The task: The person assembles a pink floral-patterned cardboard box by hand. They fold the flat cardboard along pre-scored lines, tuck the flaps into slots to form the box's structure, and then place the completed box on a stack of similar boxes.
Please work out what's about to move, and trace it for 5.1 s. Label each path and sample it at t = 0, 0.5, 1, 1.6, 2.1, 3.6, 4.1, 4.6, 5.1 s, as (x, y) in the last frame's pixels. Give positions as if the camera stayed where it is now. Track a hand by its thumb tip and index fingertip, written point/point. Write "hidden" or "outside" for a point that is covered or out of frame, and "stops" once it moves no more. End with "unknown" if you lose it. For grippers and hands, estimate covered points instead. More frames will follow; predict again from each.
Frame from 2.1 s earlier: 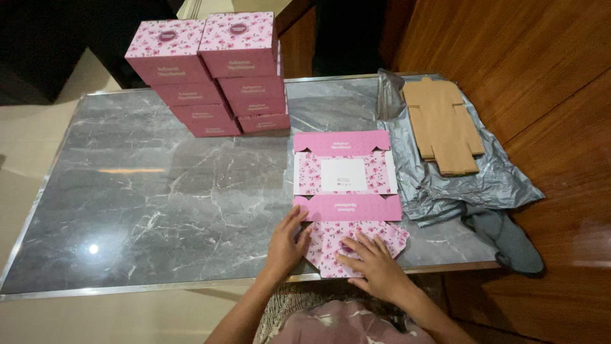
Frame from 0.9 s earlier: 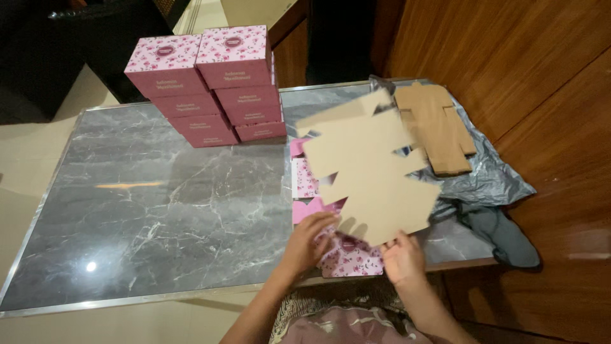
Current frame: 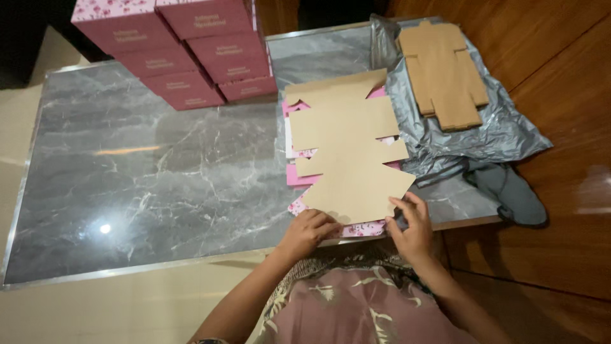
pink floral cardboard box blank: (347, 148) (345, 140) (348, 148) (338, 146) (336, 140) (330, 138) stops
left hand: (332, 235)/(338, 225) (343, 211)/(354, 200) (325, 228)/(328, 218) (307, 209)/(302, 189) (316, 209)/(315, 201) (318, 210)/(319, 203) (320, 211)/(320, 203) (321, 193)/(316, 189) (323, 200)/(323, 190)
right hand: (387, 217)/(395, 197) (391, 203)/(389, 199) (372, 218)/(371, 215) (347, 216)/(346, 212) (345, 206)/(348, 203) (362, 203)/(363, 197) (353, 205)/(353, 199) (350, 186)/(355, 187) (348, 190)/(356, 187)

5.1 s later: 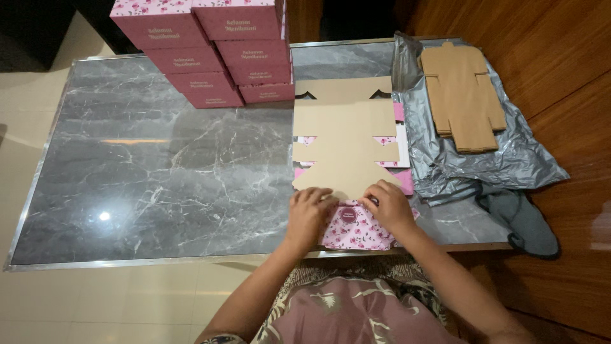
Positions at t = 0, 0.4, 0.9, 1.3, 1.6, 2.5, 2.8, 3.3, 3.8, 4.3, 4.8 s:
left hand: (335, 209)/(336, 199) (364, 248)/(346, 204) (362, 248)/(344, 203) (357, 244)/(338, 204) (353, 245)/(339, 204) (361, 215)/(360, 202) (374, 210)/(375, 209) (356, 219)/(365, 210) (320, 180)/(320, 170) (318, 148)/(312, 147) (315, 146)/(308, 127)
right hand: (360, 202)/(369, 198) (362, 203)/(362, 196) (355, 229)/(352, 199) (356, 234)/(353, 200) (347, 236)/(348, 200) (392, 204)/(405, 176) (407, 196)/(431, 170) (395, 213)/(394, 208) (393, 166)/(393, 162) (385, 125)/(386, 117) (344, 178)/(334, 148)

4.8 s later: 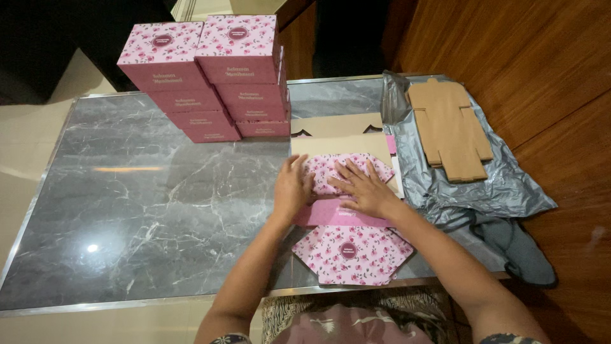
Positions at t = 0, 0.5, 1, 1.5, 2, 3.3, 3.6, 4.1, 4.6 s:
pink floral cardboard box blank: (342, 167) (343, 169) (345, 170) (346, 163) (349, 194) (346, 194) (350, 191) (347, 192) (344, 196)
left hand: (311, 176)/(304, 158) (347, 226)/(336, 179) (329, 221)/(320, 184) (314, 173)/(309, 152) (317, 243)/(317, 245) (316, 246)/(318, 226) (305, 233)/(317, 222) (310, 223)/(311, 217) (326, 233)/(345, 210)
right hand: (340, 207)/(330, 179) (341, 210)/(341, 169) (370, 213)/(382, 180) (381, 174)/(391, 147) (406, 238)/(400, 237) (401, 185)/(400, 181) (418, 183)/(413, 166) (397, 205)/(394, 200) (389, 205)/(388, 203)

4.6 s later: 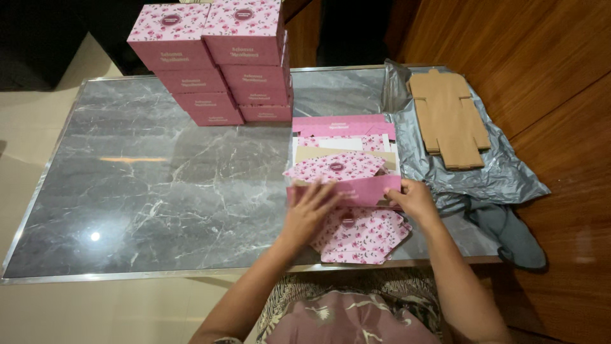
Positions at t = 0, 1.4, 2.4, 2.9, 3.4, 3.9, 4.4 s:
pink floral cardboard box blank: (342, 180) (346, 179) (350, 181) (353, 188) (349, 209) (341, 187) (400, 156)
left hand: (324, 215)/(342, 192) (353, 242)/(344, 191) (320, 213)/(314, 172) (310, 208)/(317, 190) (296, 204)/(298, 199) (301, 156)/(299, 157) (339, 191)/(337, 161)
right hand: (386, 190)/(385, 189) (350, 236)/(350, 205) (371, 167)/(378, 141) (401, 167)/(391, 176) (367, 182)/(374, 159) (389, 167)/(387, 153) (396, 205)/(391, 199)

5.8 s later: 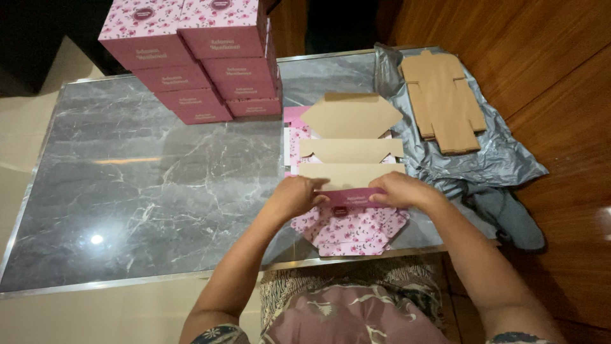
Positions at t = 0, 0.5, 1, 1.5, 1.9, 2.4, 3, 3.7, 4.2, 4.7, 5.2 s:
pink floral cardboard box blank: (351, 155) (348, 156) (351, 152) (354, 151) (351, 149) (334, 157) (342, 161) (339, 161) (335, 162) (321, 172) (349, 165)
left hand: (326, 199)/(327, 181) (355, 239)/(358, 193) (356, 238)/(354, 188) (337, 233)/(332, 188) (307, 199)/(297, 163) (308, 211)/(314, 199) (351, 236)/(356, 219) (360, 220)/(364, 198) (329, 223)/(326, 201) (295, 237)/(258, 220) (309, 224)/(274, 199)
right hand: (371, 200)/(372, 200) (368, 193)/(373, 183) (353, 230)/(359, 197) (376, 222)/(384, 194) (412, 193)/(430, 174) (402, 193)/(409, 173) (401, 210)/(419, 184) (365, 235)/(371, 203) (374, 212)/(382, 183) (374, 217)/(381, 193) (338, 240)/(338, 213)

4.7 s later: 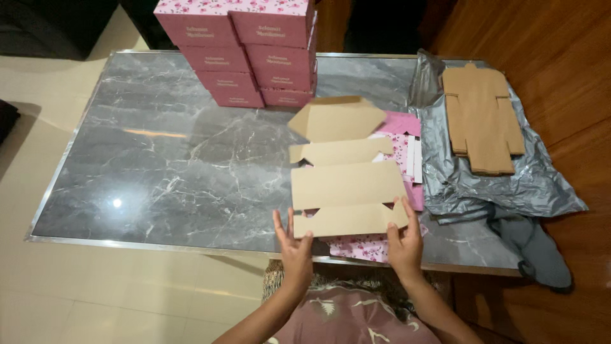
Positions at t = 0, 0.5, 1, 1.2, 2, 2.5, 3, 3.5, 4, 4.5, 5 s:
pink floral cardboard box blank: (346, 172) (376, 169) (377, 169) (376, 167) (374, 170) (379, 166) (385, 170) (385, 173) (381, 172) stops
left hand: (310, 232)/(276, 209) (326, 221)/(295, 191) (327, 222)/(299, 190) (332, 223)/(300, 191) (363, 242)/(368, 208) (367, 230)/(367, 196) (375, 199)/(381, 178) (395, 218)/(407, 191) (380, 195)/(385, 158) (339, 177)/(329, 147) (316, 195)/(300, 171)
right hand: (392, 226)/(404, 202) (353, 242)/(357, 215) (341, 238)/(347, 207) (340, 238)/(343, 211) (369, 227)/(362, 199) (392, 225)/(396, 197) (435, 212)/(453, 189) (455, 198)/(447, 183) (365, 223)/(385, 191) (392, 197)/(421, 162) (357, 221)/(369, 189)

